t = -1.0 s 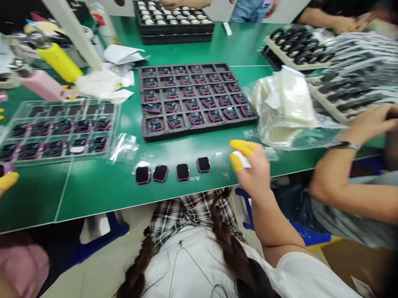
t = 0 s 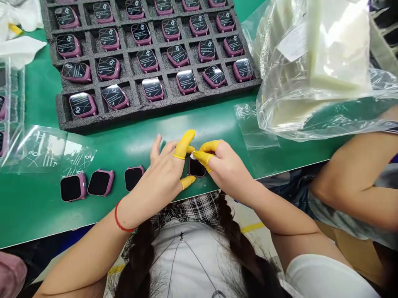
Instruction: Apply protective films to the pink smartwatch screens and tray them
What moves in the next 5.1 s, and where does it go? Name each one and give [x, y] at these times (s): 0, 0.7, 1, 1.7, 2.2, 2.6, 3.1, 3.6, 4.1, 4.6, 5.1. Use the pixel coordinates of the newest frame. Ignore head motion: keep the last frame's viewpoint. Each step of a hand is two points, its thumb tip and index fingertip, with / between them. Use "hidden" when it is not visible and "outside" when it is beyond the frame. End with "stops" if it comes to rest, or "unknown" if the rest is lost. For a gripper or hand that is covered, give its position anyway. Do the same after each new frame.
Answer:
pink smartwatch: [134, 178] [134, 178] [134, 178] hidden hidden hidden [128, 183] [124, 185] [119, 181] stops
pink smartwatch: [100, 183] [100, 183] [100, 183] [100, 183] [100, 183] [100, 183] [100, 183] [99, 183] [98, 184] [111, 184] [112, 183]
small white wiping cloth: [193, 156] [195, 176] [197, 173] [200, 165] [173, 171] [171, 175] [138, 173] [135, 180] [133, 188] [114, 187] [121, 198]
left hand: [190, 172]/[197, 133] [191, 170]/[198, 138] [190, 172]/[196, 139] [160, 177]/[146, 139] [162, 171]/[155, 140] [160, 169]/[155, 141] [134, 188]/[105, 155] [130, 186]/[105, 154] [96, 194]/[56, 162] [96, 194]/[86, 171] [88, 192]/[94, 176]
right hand: [201, 160]/[195, 161] [202, 180]/[189, 178] [197, 170]/[188, 167] [210, 170]/[192, 167] [171, 176]/[168, 175] [170, 181]/[164, 181] [136, 181]/[133, 181] [129, 179]/[131, 180] [129, 196]/[104, 199] [101, 197]/[100, 194] [111, 209]/[105, 211]

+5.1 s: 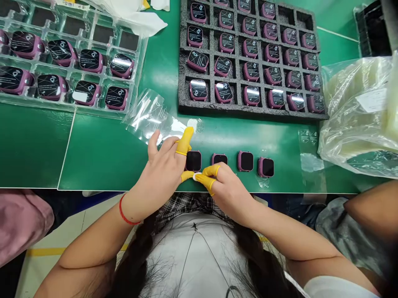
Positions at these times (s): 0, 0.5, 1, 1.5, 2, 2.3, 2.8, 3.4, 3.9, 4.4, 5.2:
pink smartwatch: [193, 161] [197, 159] [202, 155] [199, 159] stops
pink smartwatch: hidden hidden hidden [173, 157] [174, 166] [173, 166] [172, 166] [171, 167] [170, 167] [174, 166] [174, 164]
small white wiping cloth: [197, 176] [208, 197] [215, 189] [205, 177] [209, 163] [212, 154] [210, 160] [171, 157] [173, 162] [194, 162] [217, 179]
clear film backing sheet: [148, 116] [148, 116] [148, 116] [148, 116] [148, 116] [148, 116] [148, 116] [148, 116] [148, 116] [148, 116] [133, 95]
left hand: [182, 163]/[192, 150] [192, 166]/[200, 137] [199, 164]/[214, 134] [168, 168]/[174, 130] [173, 174]/[168, 136] [189, 172]/[194, 136] [195, 166]/[204, 136] [171, 173]/[159, 136] [171, 173]/[160, 136] [174, 174]/[163, 138] [112, 110]/[25, 24]
right hand: [206, 182]/[198, 183] [226, 206]/[213, 202] [234, 198]/[224, 193] [219, 182]/[209, 179] unknown

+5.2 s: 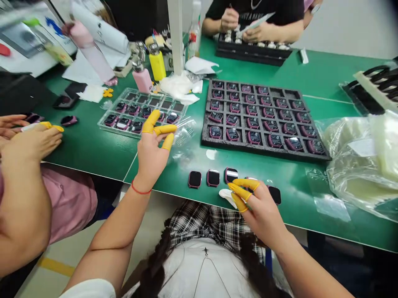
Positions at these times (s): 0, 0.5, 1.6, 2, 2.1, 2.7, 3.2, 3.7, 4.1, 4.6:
clear film backing sheet: [182, 132] [219, 255] [286, 243] [286, 232] [286, 230] [282, 230] [283, 229] [282, 229] [283, 214] [265, 214]
printed protective film: hidden hidden [293, 197] [276, 194] stops
left hand: [173, 138]/[161, 112] [218, 296]/[206, 295] [275, 232]/[293, 212] [279, 240]/[292, 201] [279, 239]/[292, 200] [276, 239]/[285, 199] [276, 236]/[285, 198] [277, 234]/[285, 199] [267, 213]/[267, 181] [261, 215]/[264, 179]
right hand: [236, 194]/[229, 186] [251, 278]/[253, 263] [301, 192]/[307, 199] [283, 187]/[286, 193] [282, 187]/[286, 193] [281, 186]/[286, 193] [281, 186]/[287, 193] [284, 184]/[289, 191] [300, 201]/[300, 202] [277, 206]/[280, 210]

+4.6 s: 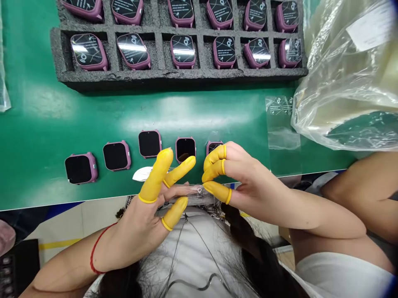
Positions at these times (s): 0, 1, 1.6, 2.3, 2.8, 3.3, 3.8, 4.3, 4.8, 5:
clear film backing sheet: [192, 195] [185, 209] [187, 209] [186, 208] [187, 211] [181, 213] [188, 223] [158, 243] [141, 283] [133, 280]
printed protective film: [199, 191] [186, 150] stops
left hand: [183, 202]/[171, 152] [175, 195]/[194, 169] [175, 194]/[194, 174] [176, 193]/[194, 178] [176, 192]/[189, 190] [173, 197]/[187, 163] [168, 211]/[174, 183] [133, 243]/[121, 187] [127, 272]/[94, 269] [114, 273]/[89, 243]
right hand: [207, 182]/[209, 187] [190, 138]/[200, 145] [190, 139]/[200, 145] [190, 138]/[199, 144] [190, 139]/[199, 145] [215, 129]/[210, 134] [204, 252]/[193, 201] outside [168, 229]/[161, 199] [160, 231]/[152, 214]

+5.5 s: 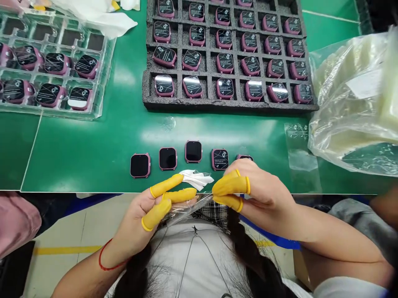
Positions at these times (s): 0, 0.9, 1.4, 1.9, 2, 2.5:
clear film backing sheet: [190, 207] [187, 194] [201, 202] [200, 196] [199, 194] [199, 192]
printed protective film: hidden [201, 182] [198, 145] [194, 149] [194, 149] [193, 146]
left hand: [174, 195]/[182, 179] [175, 188]/[175, 168] [188, 205]/[199, 174] [185, 210]/[199, 169] [185, 208]/[195, 163] [185, 204]/[191, 159]
right hand: [218, 196]/[218, 199] [214, 179]/[213, 183] [201, 136]/[213, 142] [199, 141]/[205, 146] stops

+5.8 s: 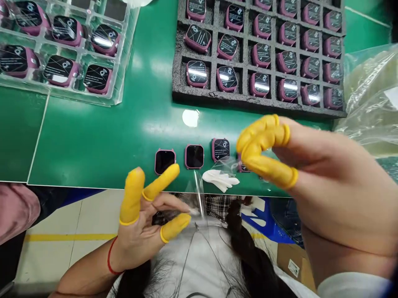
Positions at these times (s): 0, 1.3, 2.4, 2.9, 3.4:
clear film backing sheet: [193, 203] [195, 217] [196, 214] [196, 225] [203, 232]
printed protective film: [229, 165] [195, 156] stops
left hand: [184, 218]/[163, 172] [195, 215]/[203, 176] [197, 215]/[204, 172] [185, 220]/[190, 174] [186, 227]/[191, 181]
right hand: [236, 161]/[238, 166] [200, 145]/[212, 153] [201, 144]/[211, 151] unknown

